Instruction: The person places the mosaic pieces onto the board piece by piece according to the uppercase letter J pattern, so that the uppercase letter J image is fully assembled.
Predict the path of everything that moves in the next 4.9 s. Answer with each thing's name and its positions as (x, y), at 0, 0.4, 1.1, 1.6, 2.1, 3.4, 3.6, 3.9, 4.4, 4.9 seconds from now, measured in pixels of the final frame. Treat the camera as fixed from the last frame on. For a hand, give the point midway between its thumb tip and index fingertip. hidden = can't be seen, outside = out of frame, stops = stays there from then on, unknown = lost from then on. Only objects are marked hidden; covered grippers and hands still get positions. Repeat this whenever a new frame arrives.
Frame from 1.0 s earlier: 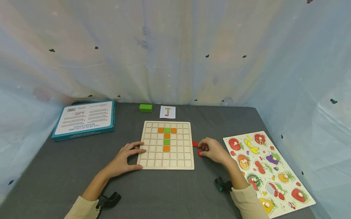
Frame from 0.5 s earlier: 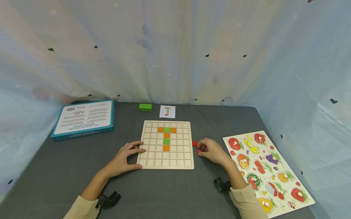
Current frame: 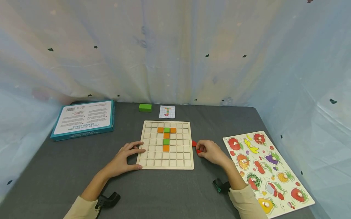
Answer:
red quarter-circle mosaic piece: (199, 152) (198, 145) (166, 153) stops
right hand: (195, 153) (193, 147) (163, 154) (163, 156) (162, 155) (161, 157) (156, 173) (156, 177) (159, 176) (162, 171)

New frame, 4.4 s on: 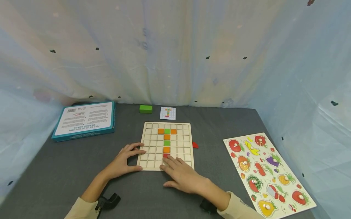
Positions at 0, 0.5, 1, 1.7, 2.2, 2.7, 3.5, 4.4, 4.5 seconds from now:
red quarter-circle mosaic piece: (195, 145) (195, 145) (195, 145) (195, 145) (196, 146) (195, 146) (174, 146) (159, 155) (159, 155)
right hand: (159, 177) (162, 172) (169, 162) (191, 145) (192, 148) (192, 146) (169, 146) (155, 155) (155, 155)

